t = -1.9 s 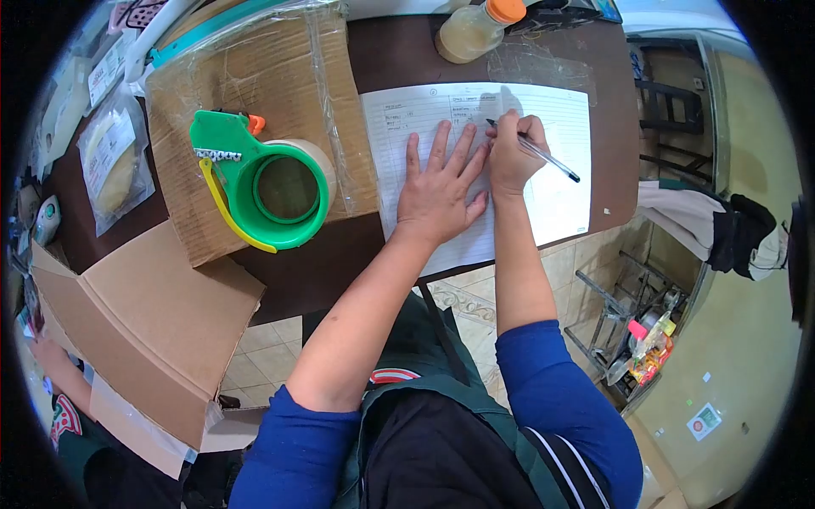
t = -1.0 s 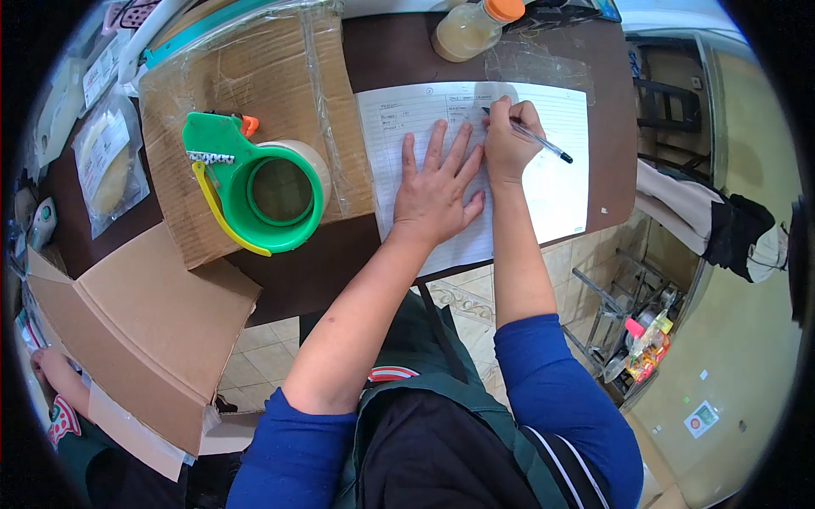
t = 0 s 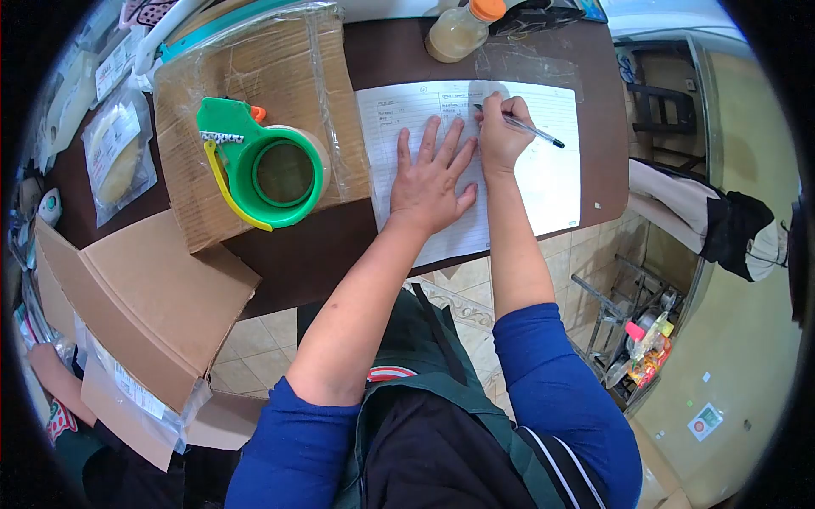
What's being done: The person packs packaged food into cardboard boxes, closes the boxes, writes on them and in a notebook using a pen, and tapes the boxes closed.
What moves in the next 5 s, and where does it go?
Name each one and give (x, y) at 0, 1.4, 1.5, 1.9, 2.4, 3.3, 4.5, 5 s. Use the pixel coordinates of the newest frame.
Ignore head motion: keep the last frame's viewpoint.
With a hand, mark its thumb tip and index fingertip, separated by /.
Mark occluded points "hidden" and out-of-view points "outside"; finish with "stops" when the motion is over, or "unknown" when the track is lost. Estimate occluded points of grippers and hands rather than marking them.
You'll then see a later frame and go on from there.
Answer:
black ballpoint pen: (520, 125) (502, 152) (500, 171) stops
cardboard box with handwritten flap: (140, 331) (140, 331) (150, 332) (172, 303) (145, 343) (146, 333) stops
pizza in a clear labeled bag: (134, 386) (134, 386) (121, 380) (132, 352) (116, 414) (106, 450) hidden hidden
pizza in a clear labeled bag: hidden hidden hidden (79, 261) (79, 261) hidden (110, 371) (119, 389)
left hand: (471, 186)/(474, 139) outside (182, 471)/(120, 437) (149, 396)/(113, 374) (102, 322)/(109, 317) unknown
right hand: (492, 93)/(493, 115) (518, 187)/(516, 203) (437, 257)/(440, 261) (172, 399)/(121, 360) (138, 417)/(86, 397) unknown

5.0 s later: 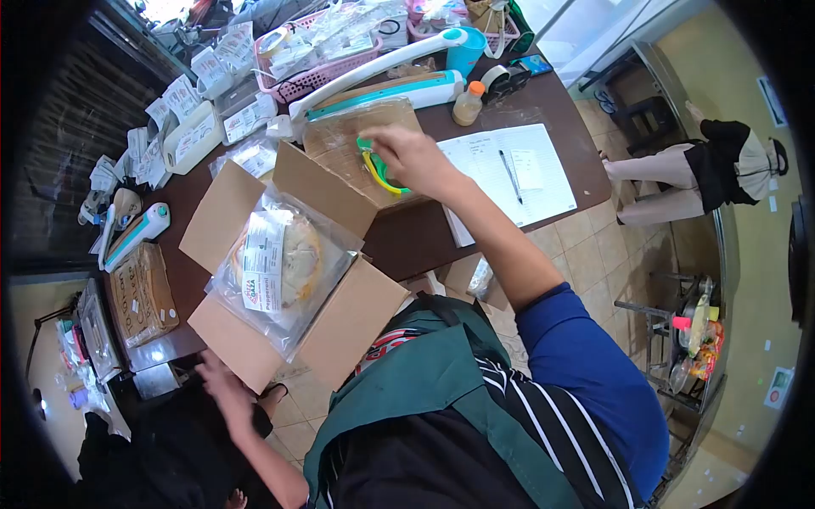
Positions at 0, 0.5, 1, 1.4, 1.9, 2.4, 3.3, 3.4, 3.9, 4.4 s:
cardboard box with handwritten flap: (288, 267) (279, 273) (291, 275) (299, 299) (298, 293) (296, 286) (298, 285) stops
green and yellow tape dispenser: (385, 168) (385, 168) (385, 168) (385, 168) (385, 168) (385, 168) (286, 284) (294, 276) (297, 273) (300, 274)
left hand: (228, 365)/(210, 349) (278, 277)/(250, 246) (290, 266)/(257, 248) (260, 306)/(253, 298) (319, 329)/(281, 318) (306, 308)/(284, 277) (258, 300)/(250, 279) (258, 298)/(251, 280) (241, 318)/(242, 306) (247, 297)/(275, 285)
right hand: (368, 154)/(357, 138) (302, 263)/(274, 245) (215, 165)/(229, 210) (256, 257)/(243, 256) (264, 256)/(251, 249) (288, 204)/(278, 178) (328, 300)/(269, 263) (333, 294)/(276, 260) (335, 296)/(276, 260) (338, 289)/(280, 262)

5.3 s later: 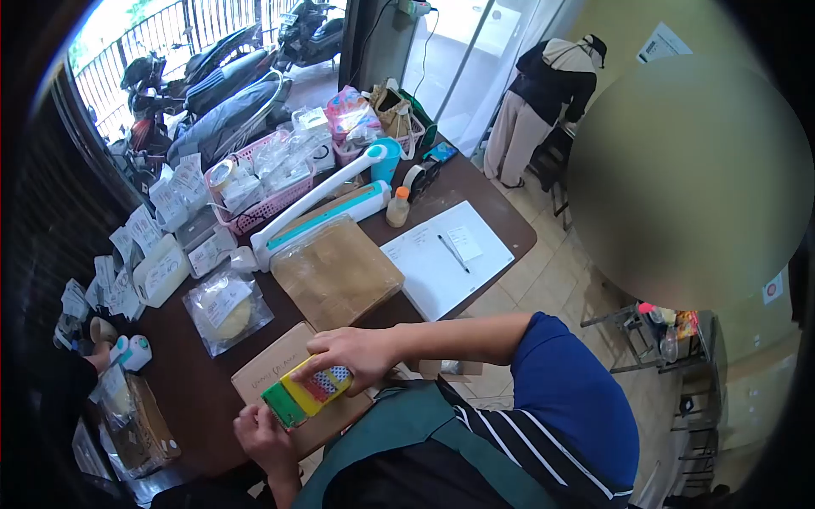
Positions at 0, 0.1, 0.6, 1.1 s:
left hand: (272, 419)/(269, 414) (277, 419)/(273, 414) (280, 398)/(293, 393) (220, 430)/(225, 432)

